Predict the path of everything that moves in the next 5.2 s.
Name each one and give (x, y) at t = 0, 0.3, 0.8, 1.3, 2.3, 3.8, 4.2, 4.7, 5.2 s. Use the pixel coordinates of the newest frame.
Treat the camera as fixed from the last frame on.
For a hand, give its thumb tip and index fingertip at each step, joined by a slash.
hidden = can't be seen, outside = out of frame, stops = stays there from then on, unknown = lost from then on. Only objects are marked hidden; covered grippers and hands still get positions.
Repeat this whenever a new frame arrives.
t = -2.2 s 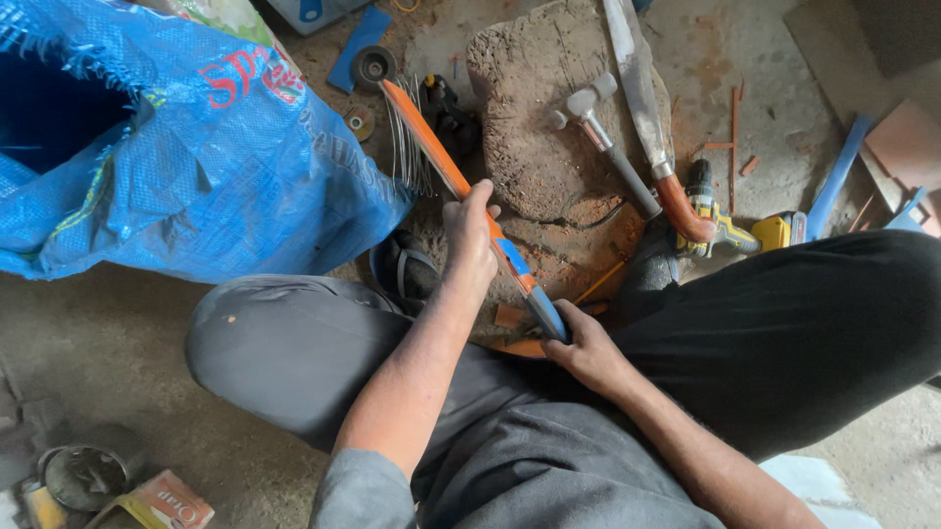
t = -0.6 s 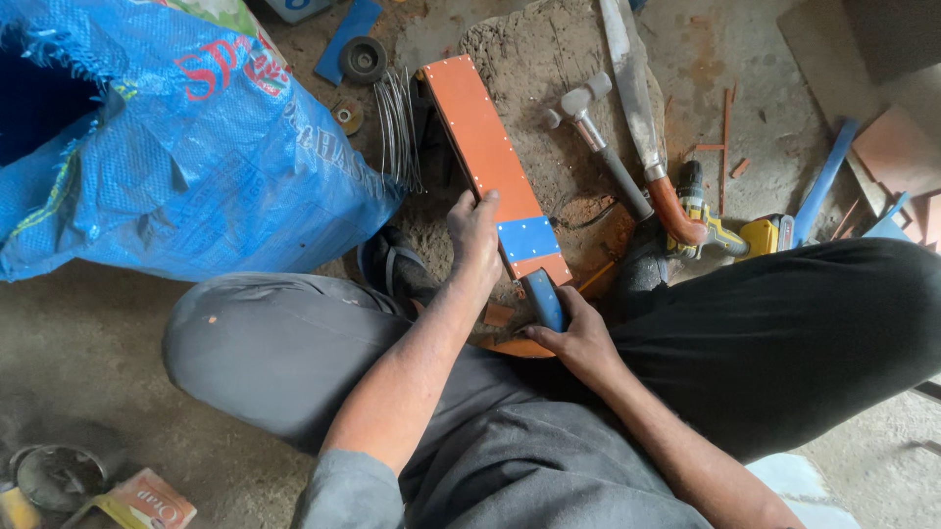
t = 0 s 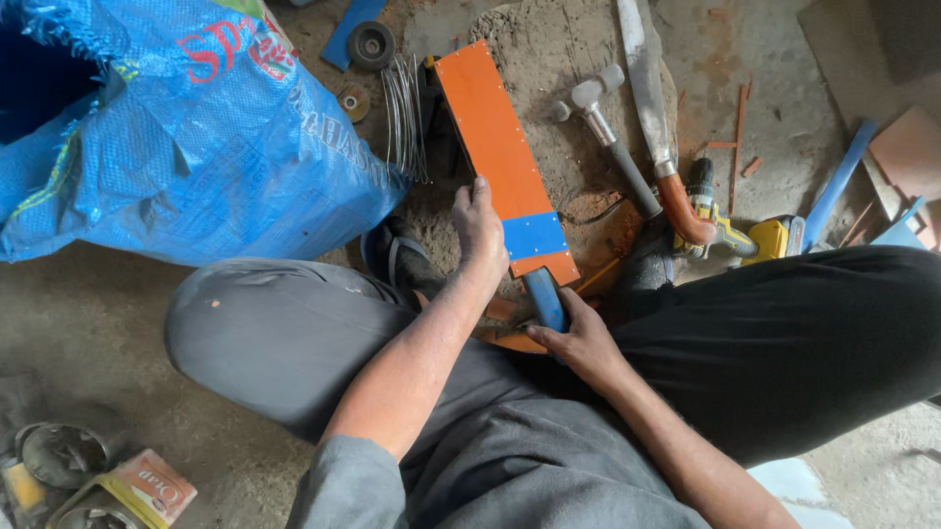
knife in orange sheath with blue band: (507, 176) (508, 177) (512, 161) (538, 53) outside stops
hammer with grey handle: (610, 143) (610, 143) (610, 143) (610, 143) (610, 143) (489, 273) (518, 266) stops
left hand: (479, 179)/(492, 185) (481, 180)/(492, 188) (484, 171)/(495, 182) (486, 127)/(453, 124) (496, 153)/(478, 149) (505, 182)/(461, 171) (498, 155)/(463, 160) stops
right hand: (528, 330)/(542, 308) (528, 329)/(544, 307) (541, 328)/(561, 303) (592, 234)/(606, 199) (481, 8)/outside (518, 308)/(498, 280) (599, 132)/(603, 140) (605, 10)/outside outside

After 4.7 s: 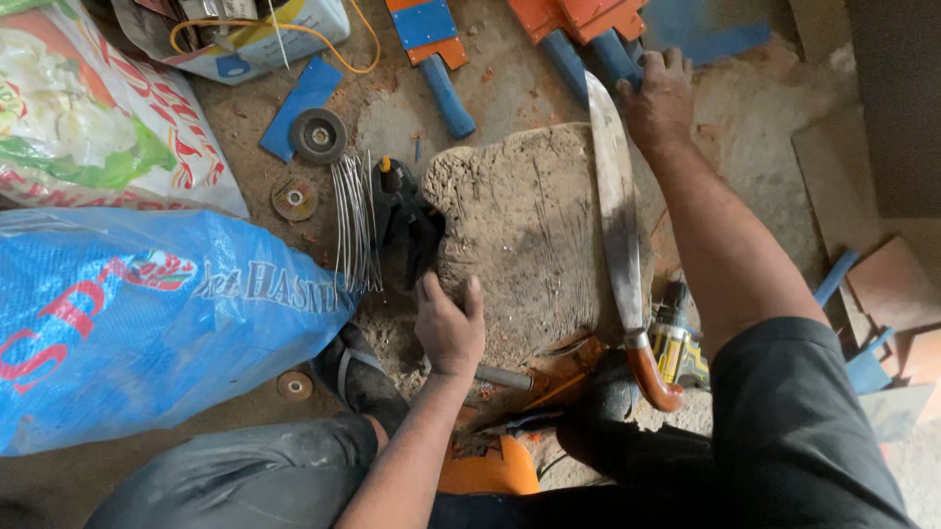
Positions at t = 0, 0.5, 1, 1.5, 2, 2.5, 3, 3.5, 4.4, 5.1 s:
plain orange riveted sheath: (538, 16) (538, 16) (538, 16) outside (451, 215) hidden outside outside outside outside
blue-handled knife: (568, 66) (568, 66) (568, 66) outside (641, 415) outside outside outside outside outside
knife in dark orange sheath: (600, 18) outside outside stops
left hand: (476, 277)/(435, 269) (476, 277)/(434, 268) (474, 279)/(431, 268) (476, 281)/(432, 271) (457, 265)/(420, 264) (225, 483)/(338, 442) (298, 509)/(321, 459) (255, 514)/(324, 423) outside/(383, 467) outside/(382, 452)
right hand: (623, 84)/(641, 60) (657, 69)/(664, 44) (611, 83)/(627, 68) (597, 47)/(610, 18) (630, 237)/(651, 188) outside/(513, 479) outside/(480, 494) outside/(486, 504) (466, 485)/(469, 463) (472, 447)/(481, 415)

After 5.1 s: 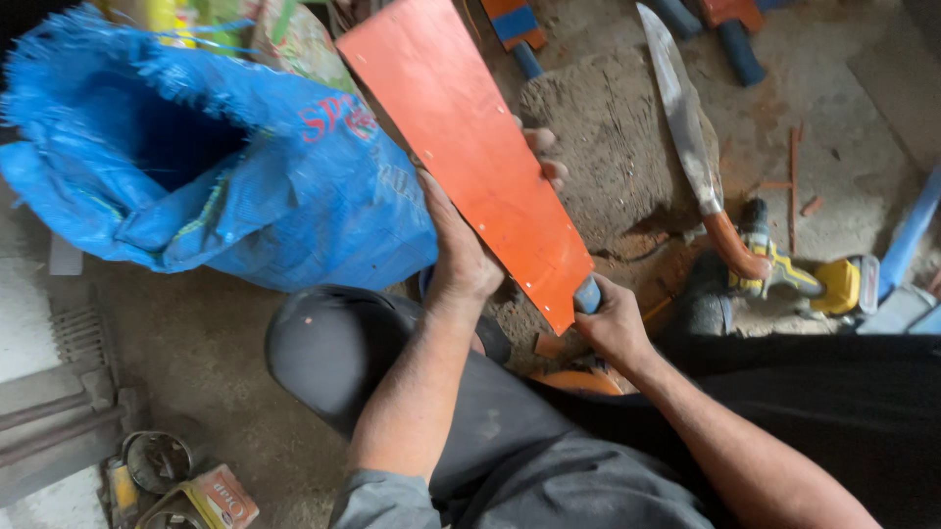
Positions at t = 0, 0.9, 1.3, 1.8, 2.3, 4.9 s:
plain orange riveted sheath: (470, 154) (450, 163) (457, 174) (490, 159) (485, 160) hidden
blue-handled knife: (587, 295) (576, 309) (573, 316) (583, 302) (571, 300) (590, 260)
left hand: (411, 167)/(508, 129) (377, 145)/(477, 111) (367, 134)/(468, 109) (398, 116)/(447, 99) (475, 94)/(473, 103) unknown
right hand: (563, 308)/(567, 286) (559, 334)/(557, 297) (552, 350)/(556, 322) (565, 330)/(571, 311) (568, 328)/(588, 307) (661, 269)/(660, 257)

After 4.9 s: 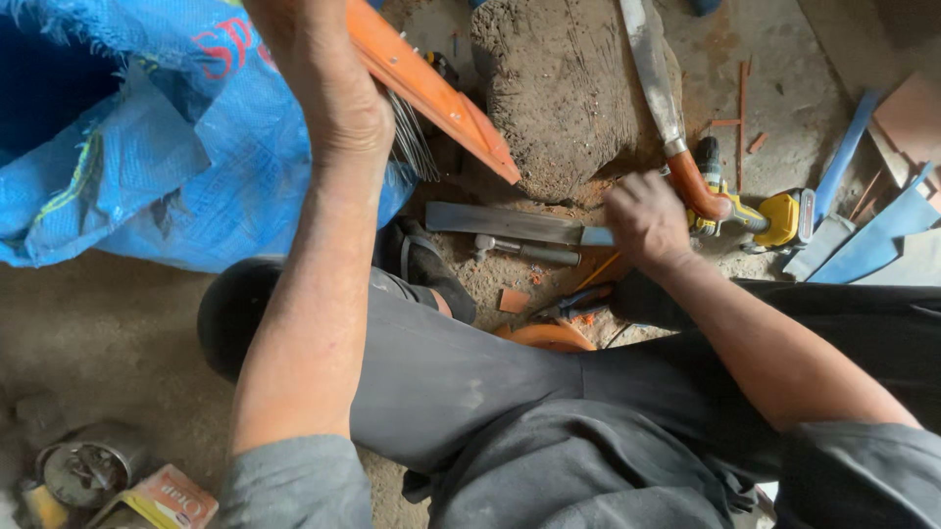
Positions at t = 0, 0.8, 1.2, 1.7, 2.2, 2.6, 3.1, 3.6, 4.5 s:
machete with curved wooden handle: (660, 96) (700, 69) (586, 100) (519, 102) (475, 115) (432, 104) (444, 100) (464, 97) (490, 100)
plain orange riveted sheath: hidden (432, 118) (460, 114) (492, 77) (495, 112) (482, 107) (494, 121) (507, 120) (532, 104)
right hand: (617, 214)/(616, 202) (655, 170)/(638, 167) (598, 215)/(575, 224) (574, 226)/(564, 228) (548, 244)/(551, 236) (556, 260)/(553, 231) (553, 250)/(551, 217) (571, 265)/(574, 230) (562, 270)/(561, 234)

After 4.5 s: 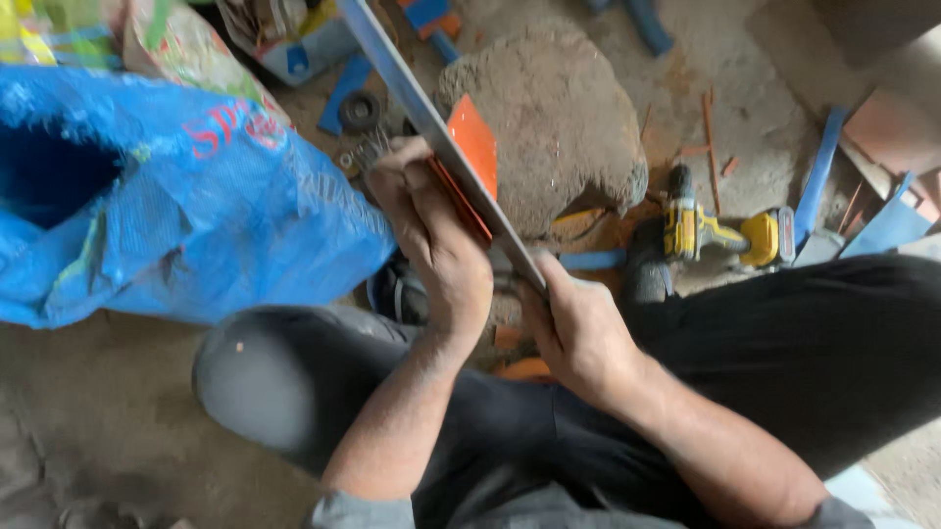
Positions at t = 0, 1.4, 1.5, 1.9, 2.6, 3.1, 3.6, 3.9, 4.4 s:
machete with curved wooden handle: (448, 154) (459, 138) (463, 142) (476, 144) (469, 146) (432, 147) (497, 160) (478, 157) (466, 173)
plain orange riveted sheath: (470, 159) (489, 168) (489, 157) (479, 149) (483, 159) (484, 161) (504, 156) (499, 152) (496, 160)
left hand: (417, 176)/(440, 170) (443, 171)/(454, 165) (441, 170)/(454, 165) (416, 156)/(429, 149) (419, 164)/(427, 149) (451, 186)/(410, 143) (466, 185)/(421, 165) (461, 182)/(418, 160) (459, 175)/(416, 151)
right hand: (525, 300)/(520, 267) (541, 284)/(545, 265) (553, 292)/(555, 268) (542, 272)/(545, 252) (540, 258)/(546, 242) (537, 272)/(545, 255) (534, 277)/(543, 256) (537, 270)/(543, 251) (542, 259)/(544, 250)

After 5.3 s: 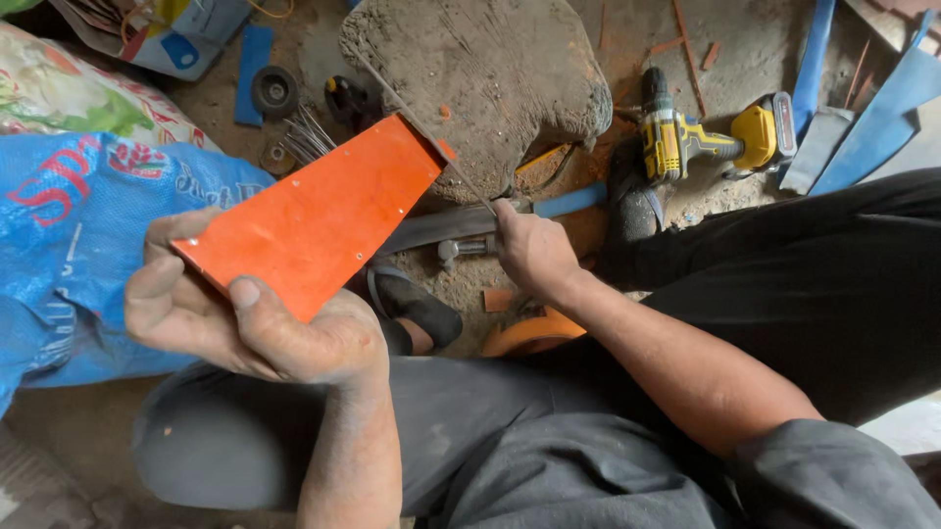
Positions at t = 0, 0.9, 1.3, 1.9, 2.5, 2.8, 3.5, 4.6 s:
machete with curved wooden handle: (434, 147) (483, 117) (348, 147) (238, 218) (386, 119) (386, 114) (341, 161) (336, 150)
plain orange riveted sheath: (324, 217) (320, 236) (298, 216) (316, 240) (301, 234) (300, 235) (360, 243) (353, 239)
left hand: (242, 265)/(180, 241) (115, 243)/(164, 225) (129, 255)/(197, 231) (177, 263)/(243, 277) (137, 245)/(202, 248) (136, 262)/(208, 248) (276, 279)/(334, 271) (295, 291)/(289, 245)
right hand: (501, 220)/(502, 209) (505, 210)/(504, 209) (478, 276)/(467, 265) (447, 338)/(420, 302) (483, 243)/(475, 215) (482, 241)/(481, 218) (466, 271)/(459, 245) (457, 263)/(460, 243)

